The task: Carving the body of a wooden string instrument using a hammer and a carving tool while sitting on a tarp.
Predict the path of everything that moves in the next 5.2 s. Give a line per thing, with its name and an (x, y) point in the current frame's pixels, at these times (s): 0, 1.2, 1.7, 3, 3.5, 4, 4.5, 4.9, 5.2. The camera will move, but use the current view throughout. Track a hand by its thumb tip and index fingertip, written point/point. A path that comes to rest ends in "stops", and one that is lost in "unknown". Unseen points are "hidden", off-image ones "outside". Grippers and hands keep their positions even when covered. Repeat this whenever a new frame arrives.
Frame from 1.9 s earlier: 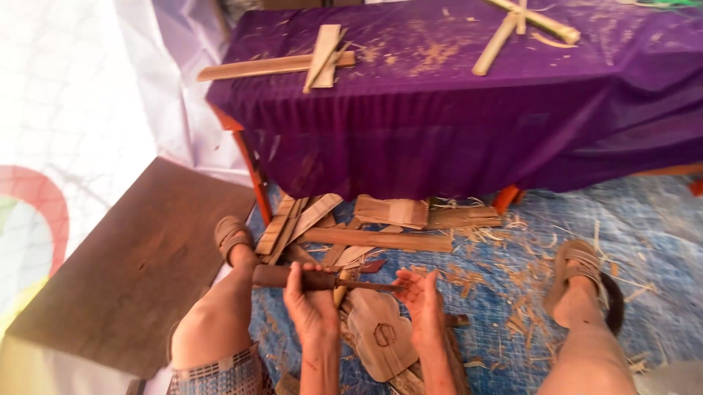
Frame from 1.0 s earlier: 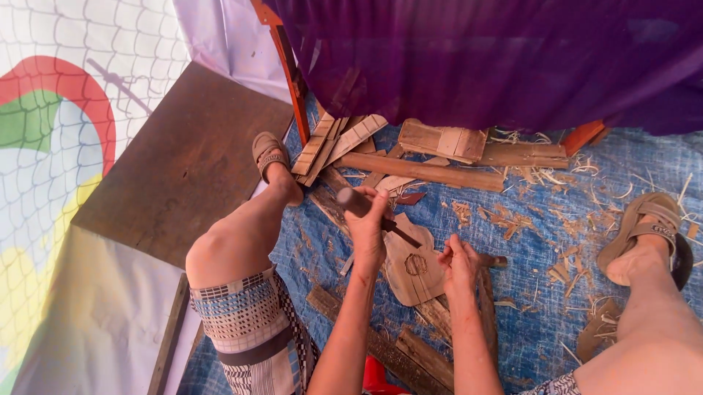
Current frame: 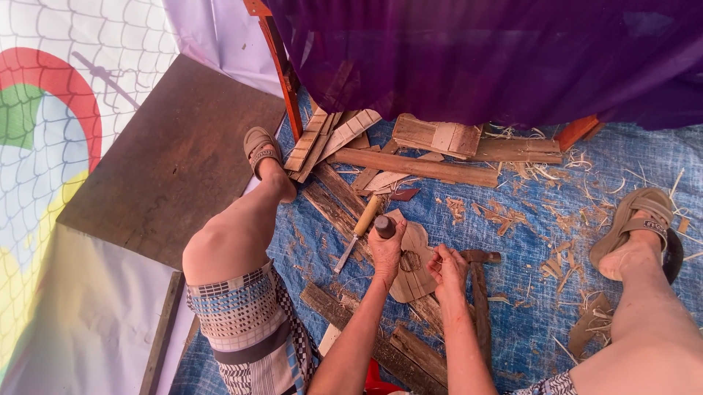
dark-handled carving gouge: (387, 229) (397, 227) (399, 227) (399, 229) (398, 231) (404, 228) (398, 213) (364, 213) (357, 214)
claw hammer: (481, 305) (470, 283) (490, 276) (494, 250) (459, 270) (467, 297) (451, 327) stops
left hand: (408, 220)/(398, 231) (420, 236)/(415, 233) (423, 235)/(417, 234) (421, 238)/(416, 236) (421, 241)/(418, 237) (427, 237)/(417, 232) (418, 226)/(414, 220) (370, 205)/(366, 207) (360, 208)/(355, 212)
right hand: (443, 244)/(438, 249) (458, 245)/(461, 245) (444, 229)/(443, 218) (454, 220)/(453, 204) (433, 236)/(430, 220) (447, 253)/(451, 250) (438, 309)/(426, 282) (433, 313)/(425, 286) (434, 313)/(423, 289)

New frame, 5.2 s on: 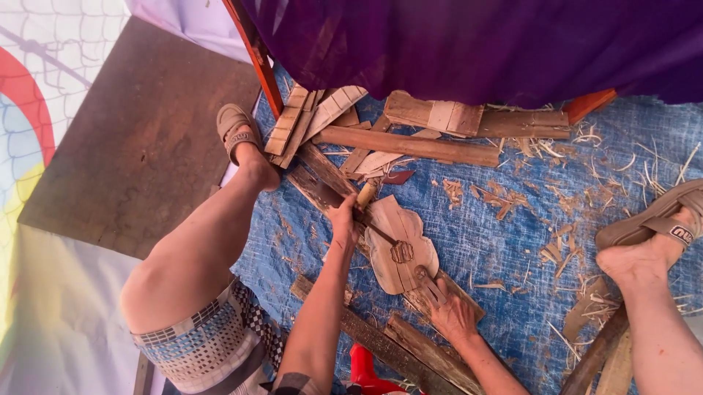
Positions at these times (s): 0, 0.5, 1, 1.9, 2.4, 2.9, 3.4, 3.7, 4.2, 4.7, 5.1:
dark-handled carving gouge: (354, 213) (344, 239) (348, 216) (364, 262) stops
claw hammer: (451, 315) (457, 325) (467, 327) (520, 308) (528, 345) stops
guitar-shaped wooden instrument body: (400, 247) (402, 247) (410, 243) (414, 240) (413, 240) (405, 244) (405, 244) (403, 243) (414, 244) (411, 232) (415, 228)
left hand: (357, 193)/(351, 197) (333, 217)/(332, 224) (357, 201)/(344, 200) (407, 247)/(405, 236) (410, 247)/(403, 242) (399, 260)/(396, 260) (362, 227)/(347, 230) (381, 234)/(350, 237) (404, 241)/(399, 232) (405, 234)/(400, 228) (410, 233)/(406, 232)
right hand: (436, 298)/(424, 274) (433, 291)/(431, 271) (431, 291)/(440, 276) (486, 269)/(495, 261) (419, 268)/(437, 251) (419, 264)/(434, 252) (423, 258)/(434, 252) (435, 244)/(436, 241) (449, 236)/(448, 231) (411, 244)/(419, 238) (414, 243)/(420, 238)

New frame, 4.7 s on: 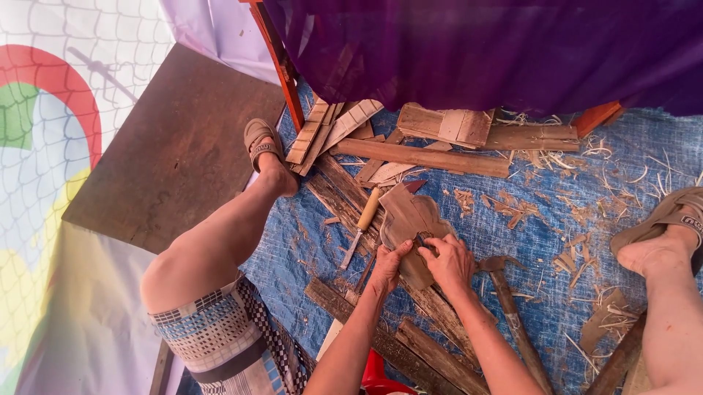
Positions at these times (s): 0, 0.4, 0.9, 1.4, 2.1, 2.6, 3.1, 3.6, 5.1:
guitar-shaped wooden instrument body: (417, 233) (421, 228) (420, 230) (423, 229) (430, 244) (433, 238) (428, 259) (420, 239) (414, 250)
left hand: (414, 239)/(409, 235) (418, 238)/(415, 237) (413, 234)/(409, 232) (418, 235)/(414, 234) (429, 255)/(424, 257) (431, 243)/(424, 246) (422, 250)/(417, 242) (416, 236)/(407, 230) (400, 261)/(394, 254)
right hand: (420, 251)/(428, 246) (423, 250)/(429, 245) (430, 243)/(431, 243) (423, 249)/(432, 249) (446, 250)/(448, 254) (439, 254)/(441, 254) (441, 254)/(451, 256) (442, 243)/(447, 237) (440, 321)/(449, 267)

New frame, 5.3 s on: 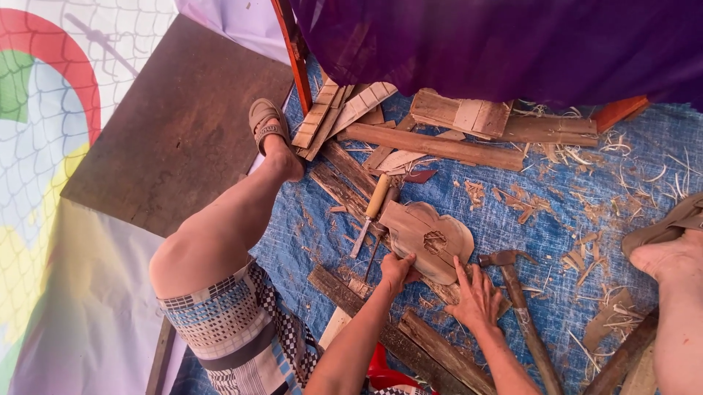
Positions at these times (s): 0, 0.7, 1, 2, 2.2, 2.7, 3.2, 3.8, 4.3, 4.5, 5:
dark-handled carving gouge: (378, 240) (378, 240) (378, 240) (378, 240) (360, 224) (314, 219) (383, 207) (442, 228) stops
yellow-handled chisel: (370, 215) (370, 210) (338, 204) (327, 212) stops
left hand: (412, 255)/(410, 258) (377, 230)/(372, 201) (348, 214)/(339, 195) (355, 218)/(340, 209) (358, 228)/(350, 218) (316, 216)/(306, 220) (389, 193)/(376, 184) (435, 197)/(421, 200) (440, 203)/(428, 199) (441, 203)/(429, 199) (442, 208)/(428, 204)
right hand: (445, 310)/(456, 255) (447, 308)/(455, 256) (447, 307)/(455, 257) (438, 296)/(450, 256) (439, 295)/(451, 255) (443, 293)/(451, 256) (445, 289)/(450, 255) (447, 285)/(450, 254) stops

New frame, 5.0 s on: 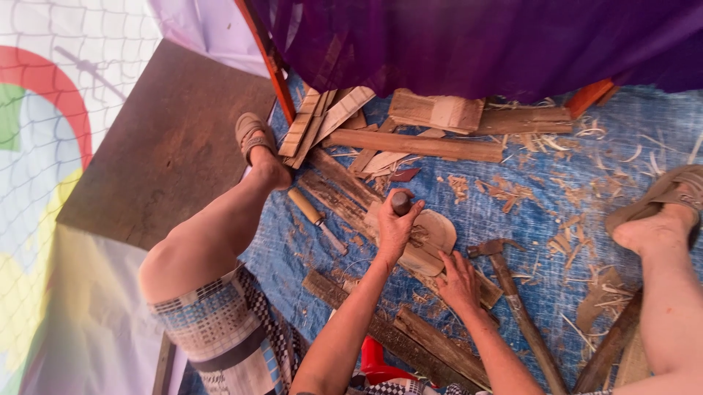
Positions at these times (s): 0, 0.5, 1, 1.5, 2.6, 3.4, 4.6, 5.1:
dark-handled carving gouge: (402, 210) (417, 207) (418, 209) (411, 205) (417, 206) (418, 220) (416, 211) (415, 211)
claw hammer: (513, 298) (513, 298) (513, 298) (521, 301) (529, 271) (487, 261) (486, 254) (483, 252)
left hand: (428, 202)/(415, 199) (430, 201)/(422, 205) (433, 205)/(424, 210) (433, 203)/(421, 212) (440, 204)/(426, 210) (442, 223)/(431, 230) (440, 214)/(429, 212) (439, 213)/(428, 210)
right hand: (439, 279)/(441, 252) (446, 273)/(445, 243) (443, 276)/(441, 245) (486, 261)/(495, 246) (486, 217)/(502, 210) (455, 235)/(450, 228) (457, 226)/(437, 205) (453, 234)/(459, 233)

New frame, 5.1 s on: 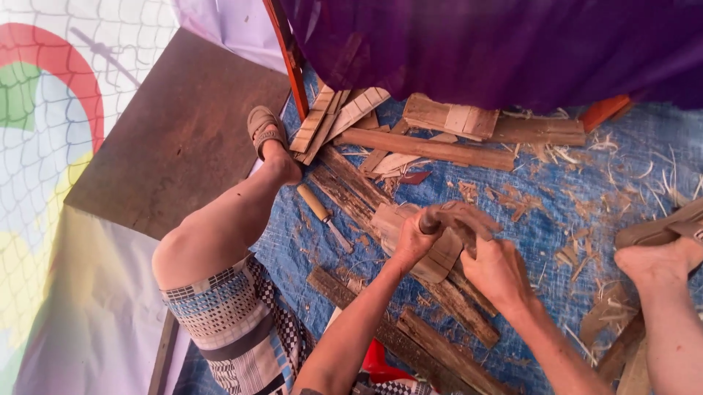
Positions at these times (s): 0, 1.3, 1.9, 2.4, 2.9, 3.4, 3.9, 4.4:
dark-handled carving gouge: (426, 226) (429, 218) (418, 223) (397, 204) (426, 217) (416, 212) (425, 215) (434, 221)
claw hammer: (497, 274) (516, 269) (483, 302) (475, 303) (470, 302) (470, 302) (470, 303) (505, 274)
left hand: (450, 229)/(438, 226) (449, 217)/(435, 218) (439, 219)/(429, 222) (415, 188)/(407, 191) (448, 217)/(436, 218) (440, 211)/(427, 214) (449, 212)/(434, 216) (447, 222)/(437, 224)
right hand: (466, 253)/(471, 252) (480, 212)/(474, 207) (462, 273)/(464, 262) (457, 284)/(460, 270) (454, 280)/(456, 268) (451, 282)/(455, 269) (451, 281)/(454, 268) (484, 240)/(486, 231)

